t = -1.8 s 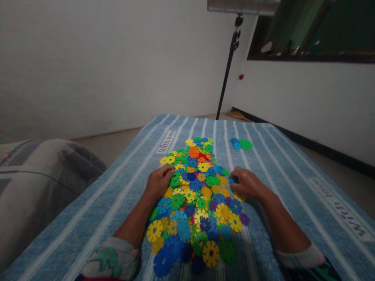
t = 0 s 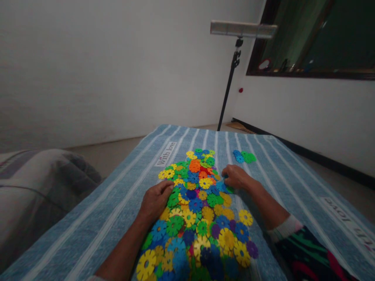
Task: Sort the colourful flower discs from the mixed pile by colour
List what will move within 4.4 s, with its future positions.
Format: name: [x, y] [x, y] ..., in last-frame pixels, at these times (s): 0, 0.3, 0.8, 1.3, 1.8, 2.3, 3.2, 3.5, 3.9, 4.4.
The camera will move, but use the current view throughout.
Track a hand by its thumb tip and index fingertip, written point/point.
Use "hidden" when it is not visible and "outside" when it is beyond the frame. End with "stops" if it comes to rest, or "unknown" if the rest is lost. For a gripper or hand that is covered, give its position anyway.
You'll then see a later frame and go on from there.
blue flower disc: [225, 176] [228, 177] [232, 148] [227, 151] [227, 152] [228, 152] [231, 152] stops
right hand: [228, 181]/[224, 180] [230, 181]/[226, 178] [232, 150]/[230, 148] [229, 153]/[227, 152] [229, 154]/[227, 152] unknown

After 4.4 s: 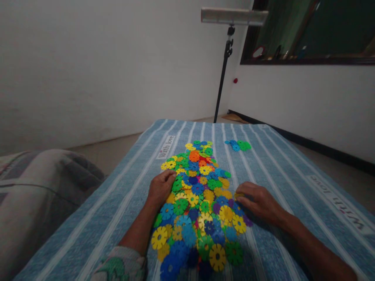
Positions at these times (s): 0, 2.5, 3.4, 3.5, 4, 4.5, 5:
right hand: [237, 198]/[237, 201] [227, 143]/[226, 142] [245, 197]/[243, 202] [245, 201]/[243, 203] [247, 221]/[245, 214] [241, 209]/[241, 210] [225, 220]/[221, 200]

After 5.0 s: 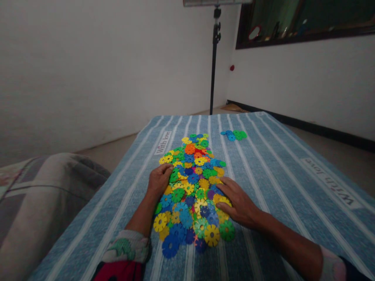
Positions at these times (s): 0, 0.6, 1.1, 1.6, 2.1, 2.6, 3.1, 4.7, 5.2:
right hand: [219, 205]/[215, 188] [209, 237]/[207, 201] [208, 216]/[211, 208] [206, 219]/[207, 202] [207, 218]/[207, 198] [212, 220]/[211, 200] [231, 221]/[229, 208] [233, 215]/[229, 203] [231, 215]/[228, 206]

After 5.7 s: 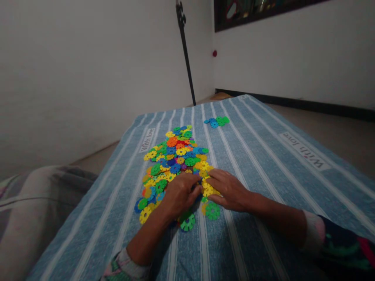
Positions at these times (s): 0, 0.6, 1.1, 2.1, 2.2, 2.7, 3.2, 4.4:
yellow flower disc: [208, 190] [209, 189] [216, 174] [223, 137] [224, 138] [213, 147] [205, 153] [208, 148]
left hand: [200, 187]/[200, 188] [205, 193]/[202, 196] [180, 168]/[182, 174] [143, 169]/[145, 170] stops
right hand: [209, 198]/[206, 186] [211, 193]/[207, 190] [219, 172]/[216, 176] [223, 133]/[220, 135] [225, 134]/[222, 137] [215, 143]/[211, 145] [206, 149]/[203, 152] [209, 144]/[206, 143]

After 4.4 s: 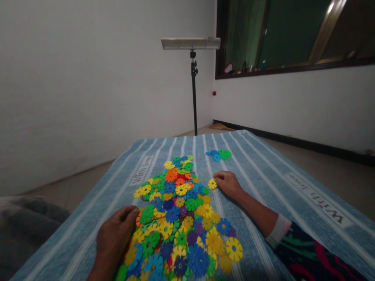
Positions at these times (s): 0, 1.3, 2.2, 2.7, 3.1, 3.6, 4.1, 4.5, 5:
yellow flower disc: [213, 183] [221, 179] stops
right hand: [216, 180]/[212, 179] [219, 182]/[222, 182] stops

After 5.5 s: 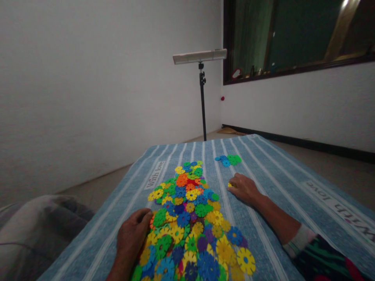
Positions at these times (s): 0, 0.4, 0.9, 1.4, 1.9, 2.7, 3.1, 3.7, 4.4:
yellow flower disc: [230, 185] [230, 185] [237, 179] [245, 162] [243, 157] [243, 157] [243, 156] [245, 158] [234, 166]
right hand: [228, 188]/[232, 188] [228, 187]/[232, 188] [233, 183]/[235, 182] [246, 163]/[246, 158] [245, 158]/[243, 154] [244, 158]/[243, 156] [244, 158]/[242, 156] [247, 160]/[244, 158] [233, 168]/[232, 162]

